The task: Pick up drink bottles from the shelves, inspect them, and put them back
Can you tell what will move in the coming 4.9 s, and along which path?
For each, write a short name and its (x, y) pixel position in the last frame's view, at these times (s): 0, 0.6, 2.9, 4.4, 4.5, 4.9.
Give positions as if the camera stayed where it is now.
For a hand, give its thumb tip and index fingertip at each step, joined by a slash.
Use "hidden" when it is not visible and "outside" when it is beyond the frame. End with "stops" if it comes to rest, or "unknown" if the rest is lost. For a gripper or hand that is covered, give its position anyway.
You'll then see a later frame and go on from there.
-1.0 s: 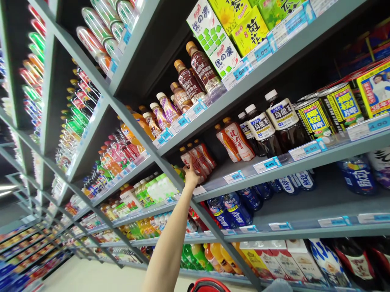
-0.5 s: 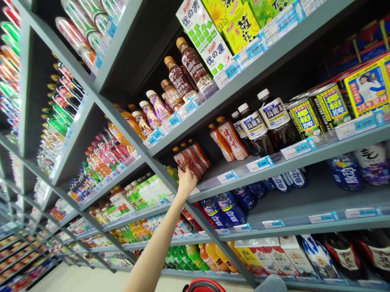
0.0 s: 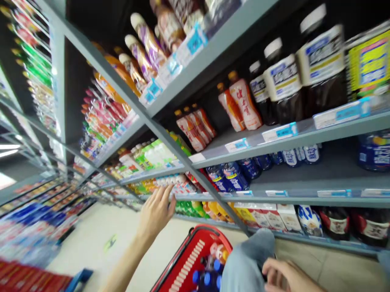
orange drink bottle with white label and yellow cap: hidden outside (263, 237) (290, 230) (291, 231) (292, 232)
left hand: (174, 195)/(175, 185) outside/(172, 286) (272, 236)/(280, 238) (270, 193)/(275, 201) (271, 193)/(276, 201) (273, 195)/(280, 201)
right hand: (266, 287)/(262, 274) outside (279, 276)/(277, 238) (283, 224)/(281, 234) (284, 225)/(282, 235) (285, 226)/(285, 237)

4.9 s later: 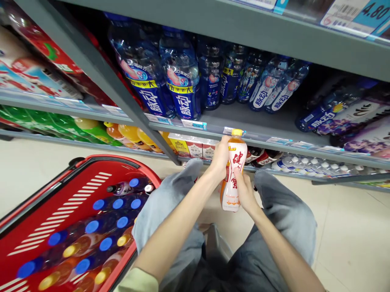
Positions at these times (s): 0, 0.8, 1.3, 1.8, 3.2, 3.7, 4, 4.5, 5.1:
orange drink bottle with white label and yellow cap: (233, 172) (234, 172) (234, 172) (238, 171) (235, 187) (235, 184) stops
left hand: (233, 137)/(236, 145) (232, 139)/(238, 145) (234, 137)/(238, 145) (241, 140)/(247, 138) (241, 157)/(250, 143) (237, 150)/(246, 138) (229, 149)/(240, 134) (236, 151)/(242, 135) (233, 147)/(241, 134)

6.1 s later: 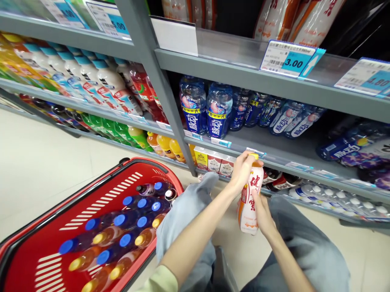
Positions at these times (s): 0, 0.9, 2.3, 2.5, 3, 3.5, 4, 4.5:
orange drink bottle with white label and yellow cap: (250, 195) (252, 194) (262, 222) (265, 226) (262, 222) (259, 214) (256, 214) (253, 199)
left hand: (255, 158)/(258, 158) (251, 153)/(257, 157) (269, 167)/(283, 170) (266, 160)/(287, 170) (262, 154)/(279, 165) (257, 151)/(263, 164) (259, 161)/(263, 164) (281, 180)/(272, 172)
right hand: (252, 189)/(243, 198) (252, 190)/(244, 198) (273, 227)/(250, 226) (279, 223)/(258, 233) (274, 215)/(243, 218) (269, 195)/(242, 196) (265, 196)/(244, 201) (241, 192)/(248, 186)

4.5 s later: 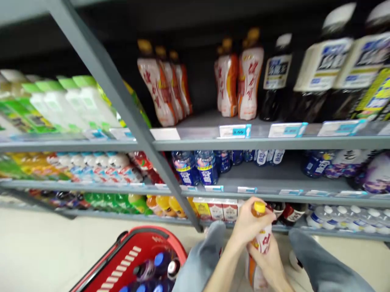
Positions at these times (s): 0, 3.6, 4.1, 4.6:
orange drink bottle with white label and yellow cap: (260, 243) (146, 84) (136, 82) (142, 89)
left hand: (276, 213)/(267, 206) (168, 115)/(173, 113) (155, 119)/(168, 119) (143, 162)/(151, 160)

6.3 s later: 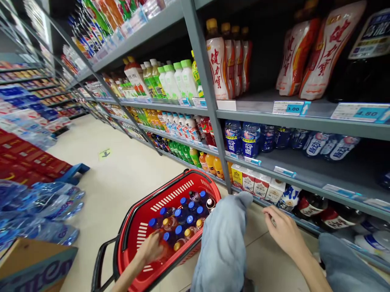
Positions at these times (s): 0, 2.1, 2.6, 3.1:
orange drink bottle with white label and yellow cap: (162, 251) (266, 193) (269, 194) (270, 192)
left hand: (157, 243)/(165, 239) (268, 161)/(275, 167) (272, 162)/(280, 168) (273, 163)/(281, 169)
right hand: (268, 215)/(262, 216) (263, 203)/(260, 205) (266, 206)/(263, 204) unknown

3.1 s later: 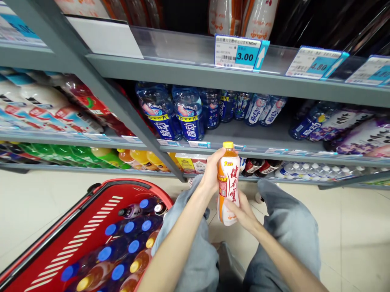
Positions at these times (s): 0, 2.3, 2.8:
orange drink bottle with white label and yellow cap: (229, 185) (256, 179) (243, 176)

